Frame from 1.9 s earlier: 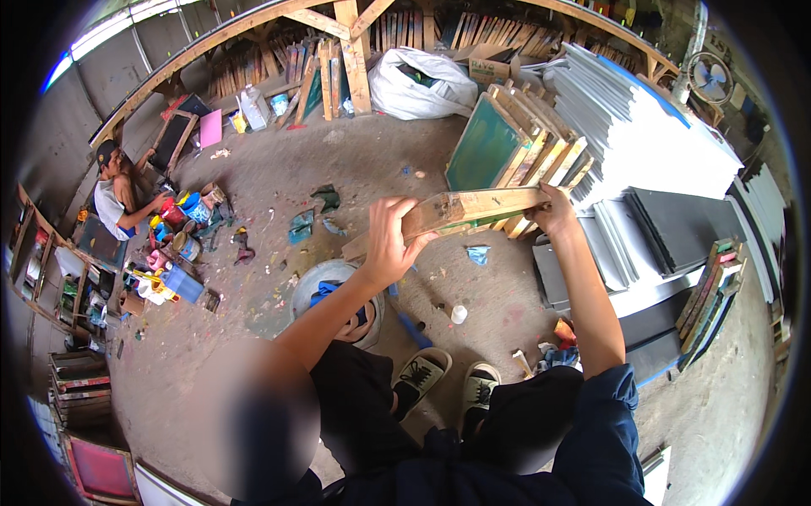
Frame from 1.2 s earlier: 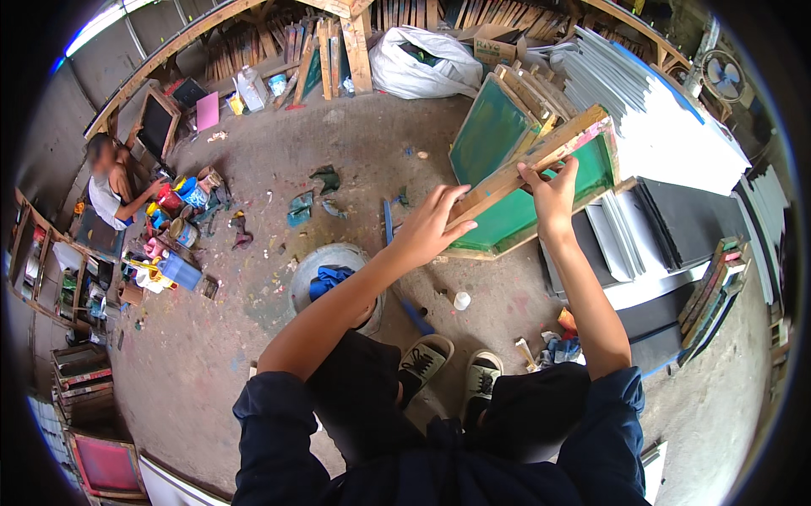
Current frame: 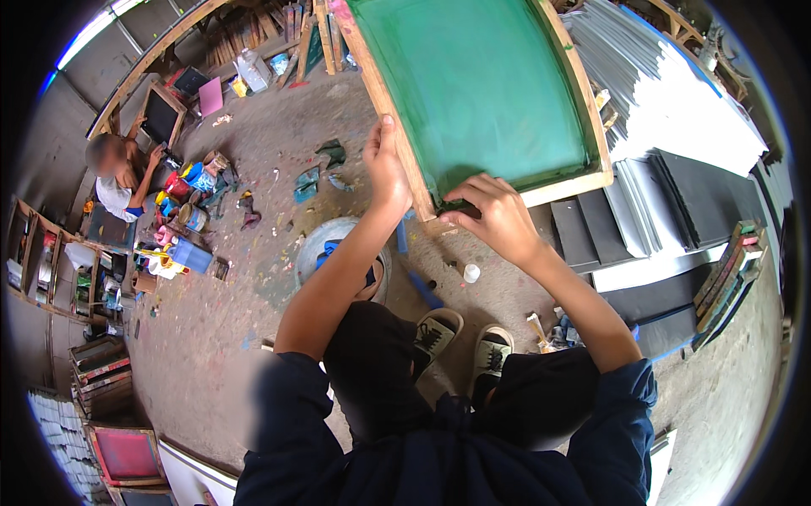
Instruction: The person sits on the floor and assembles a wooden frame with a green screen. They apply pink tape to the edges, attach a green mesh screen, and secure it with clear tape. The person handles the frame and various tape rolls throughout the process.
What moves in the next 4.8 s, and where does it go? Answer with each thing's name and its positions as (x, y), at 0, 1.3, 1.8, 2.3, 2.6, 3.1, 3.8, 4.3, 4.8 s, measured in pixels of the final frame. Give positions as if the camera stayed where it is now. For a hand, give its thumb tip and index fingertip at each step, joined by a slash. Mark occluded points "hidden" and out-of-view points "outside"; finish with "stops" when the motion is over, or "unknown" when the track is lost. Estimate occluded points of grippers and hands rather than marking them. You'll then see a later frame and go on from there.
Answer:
wooden frame with green screen: (475, 89) (528, 93) (517, 156) (509, 174) (515, 171) (520, 170) (522, 170) (533, 178) (534, 179)
green-stained tape strip: (451, 205) (453, 192) (468, 217) (464, 237) (478, 240) (484, 236) (487, 215) (494, 204) (491, 217)
left hand: (386, 118)/(399, 118) (423, 114)/(418, 96) (454, 179)/(451, 169) (454, 202)/(449, 194) (456, 199)/(452, 193) (460, 197)/(456, 191) (459, 196)/(455, 190) (463, 193)/(460, 186) (465, 191)/(464, 183)
right hand: (450, 220)/(456, 200) (454, 190)/(464, 175) (463, 227)/(467, 225) (464, 239)/(466, 238) (481, 232)/(484, 238) (490, 238)/(495, 240) (492, 206)/(498, 208) (503, 206)/(505, 200) (482, 174)/(490, 167)

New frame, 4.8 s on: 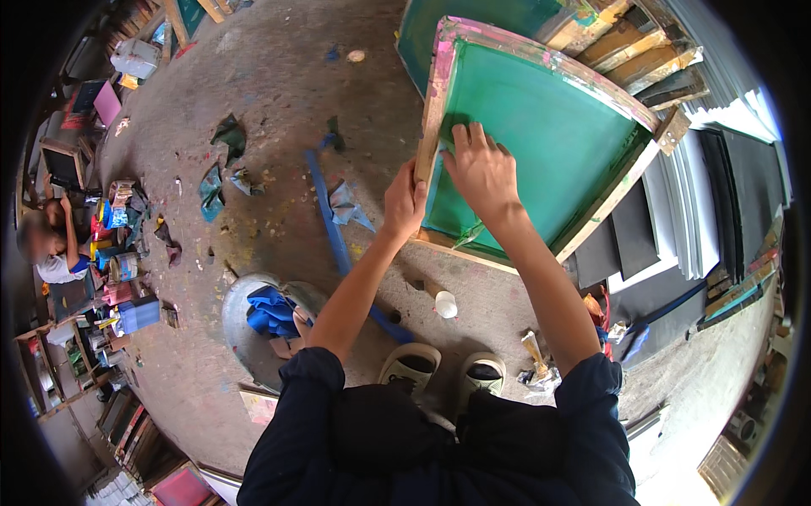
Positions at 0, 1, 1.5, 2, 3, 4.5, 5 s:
wooden frame with green screen: (539, 149) (561, 194) (558, 214) (556, 202) (540, 215) (535, 221) (527, 218)
green-stained tape strip: (469, 233) (501, 199) (485, 213) (471, 253) (465, 211) (441, 253) (484, 216)
left hand: (423, 179)/(419, 159) (435, 157)/(436, 142) (437, 125)/(448, 132) (415, 141)/(425, 123) (400, 128)/(409, 102) (394, 108)/(398, 113) (399, 98)/(393, 99)
right hand: (449, 151)/(463, 139) (519, 186)/(517, 191) (501, 219)/(520, 181) (464, 179)/(490, 146) (485, 176)/(492, 173) (423, 160)/(460, 181) (502, 164)/(522, 185)

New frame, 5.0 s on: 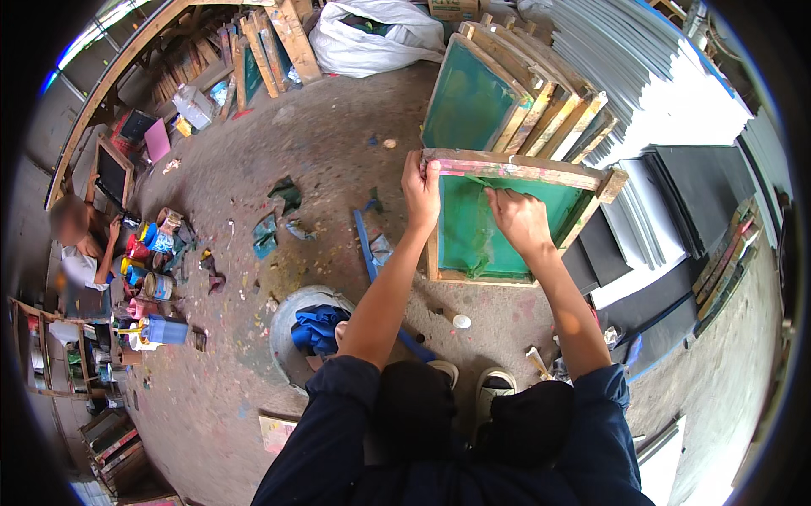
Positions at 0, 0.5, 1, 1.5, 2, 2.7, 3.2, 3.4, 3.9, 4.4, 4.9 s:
wooden frame with green screen: (507, 221) (527, 229) (559, 242) (565, 240) (547, 237) (545, 238) (556, 227) (554, 227) (540, 232) (511, 221) (541, 187)
green-stained tape strip: (483, 228) (536, 238) (535, 241) (574, 284) (580, 273) (546, 260) (541, 267) (534, 271) (527, 277) (509, 260) (507, 235)
left hand: (436, 157)/(430, 161) (434, 156)/(426, 144) (514, 158)/(487, 160) (507, 148)/(486, 149) (536, 169)/(529, 141) (543, 178)/(539, 152) (543, 168)/(539, 143) (543, 169)/(539, 144) (539, 164)/(530, 143) (502, 155)/(492, 140) (535, 137)/(527, 119)
right hand: (489, 194)/(503, 207) (548, 233)/(554, 233) (554, 246)/(560, 248) (582, 291)/(583, 288) (630, 260)/(613, 245) (573, 206)/(578, 210) (572, 234)/(574, 241) (563, 236)/(567, 242) (546, 260)/(551, 258) (541, 252)/(547, 256) (544, 234)/(551, 227)

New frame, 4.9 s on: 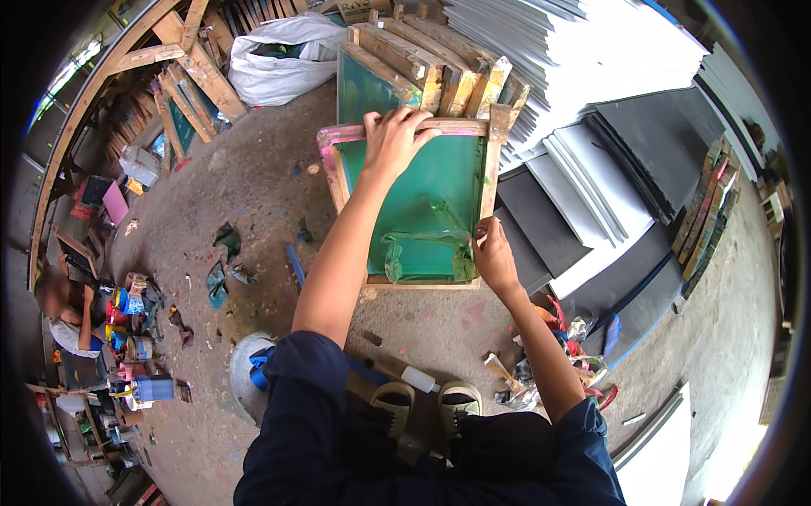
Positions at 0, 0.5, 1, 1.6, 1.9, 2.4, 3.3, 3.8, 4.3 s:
wooden frame with green screen: (421, 202) (415, 210) (402, 266) (402, 266) (402, 266) (402, 266) (397, 232) (407, 209) (409, 212)
green-stained tape strip: (433, 247) (448, 250) (506, 258) (483, 333) (468, 333) (423, 300) (494, 284) (409, 257) (418, 260)
small white plastic bottle: (419, 379) (419, 379) (419, 379) (424, 390) (407, 374) (357, 339) (360, 332) stops
left hand: (438, 134)/(428, 116) (428, 168)/(423, 130) (388, 334)/(400, 313) (426, 388)/(435, 371) (420, 376)/(416, 356) (378, 335)/(360, 326) (386, 291)/(377, 276) (386, 293)/(388, 278) (394, 297)/(400, 278)
right hand: (475, 237)/(482, 228) (485, 238)/(479, 229) (530, 249)/(520, 247) (496, 320)/(493, 318) (474, 319)/(477, 313) (425, 328)/(422, 316) (518, 291)/(525, 270) (417, 277)/(405, 260) (422, 268)/(422, 263)

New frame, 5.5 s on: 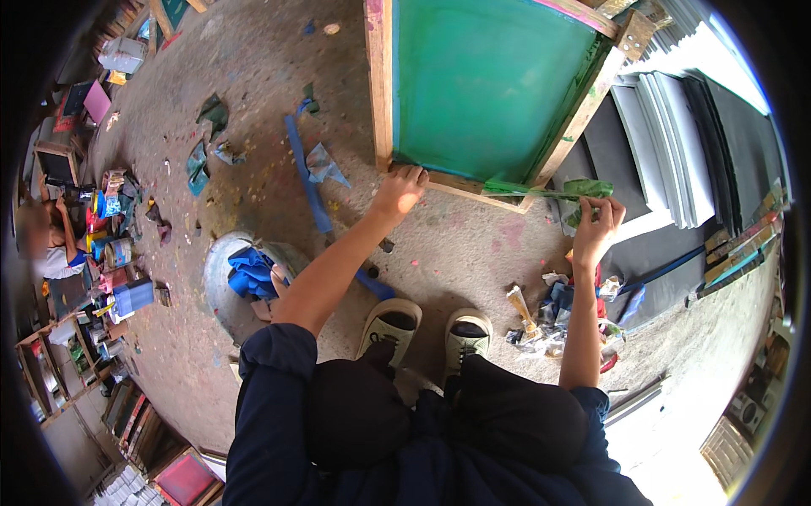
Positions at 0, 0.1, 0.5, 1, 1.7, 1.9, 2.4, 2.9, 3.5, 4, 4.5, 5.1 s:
wooden frame with green screen: (488, 91) (485, 93) (483, 90) (481, 89) (487, 98) (486, 96) (486, 96) (483, 86) (484, 87) (502, 87) (496, 116) (487, 121)
green-stained tape strip: (577, 194) (581, 198) (582, 210) (523, 206) (547, 209) (549, 208) (534, 212) (555, 197) (581, 203) (560, 203) (516, 242) (510, 211)
left hand: (412, 186)/(422, 173) (411, 185)/(421, 173) (408, 186)/(419, 173) (438, 191)/(444, 178) (459, 201)/(480, 186) (460, 200)/(481, 185) (462, 206)/(476, 188) (457, 206)/(475, 191) (464, 203)/(484, 183) (488, 34)/outside (538, 44)/outside (568, 75)/(530, 9)
right hand: (584, 200)/(589, 202) (590, 205)/(595, 207) (605, 213)/(603, 207) (543, 214)/(537, 190) (503, 203)/(507, 196) (502, 200)/(505, 194) (535, 201)/(538, 198) (571, 186)/(575, 191) (606, 184)/(608, 185) (581, 187)/(575, 173) (518, 203)/(527, 203) (522, 172)/(515, 182)

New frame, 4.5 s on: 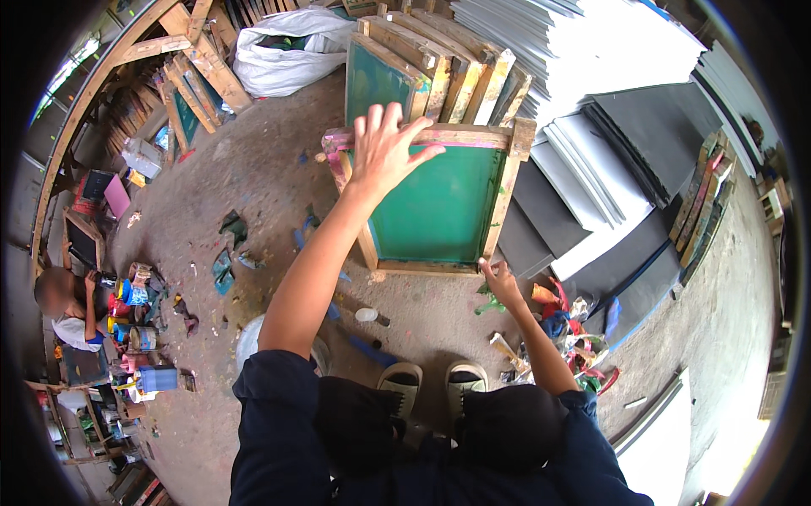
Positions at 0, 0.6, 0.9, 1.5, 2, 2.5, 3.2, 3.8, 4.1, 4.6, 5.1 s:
wooden frame with green screen: (431, 202) (424, 207) (422, 212) (431, 234) (433, 232) (436, 225) (433, 223) (432, 224) (431, 225) (435, 226) (431, 214)
green-stained tape strip: (489, 299) (479, 276) (475, 275) (485, 268) (546, 249) (568, 251) (561, 210) (510, 208) (509, 206) (507, 229) (507, 233)
left hand: (443, 148)/(432, 118) (461, 161)/(432, 127) (467, 161)/(444, 133) (489, 204)/(475, 169) (490, 201)/(475, 170) (489, 189)/(472, 157) (484, 182)/(466, 150) (484, 184)/(466, 153) (486, 186)/(466, 157) (489, 187)/(472, 152) (482, 172)/(468, 138)
right hand: (481, 267)/(491, 266) (480, 243)/(478, 252) (478, 240)/(477, 247) (509, 237)/(501, 245) (594, 221)/(577, 242) (597, 253)/(595, 259) (571, 231)/(579, 224) (495, 202)/(513, 224) (507, 211)/(515, 225) (525, 207)/(526, 226) (536, 221)/(529, 242)

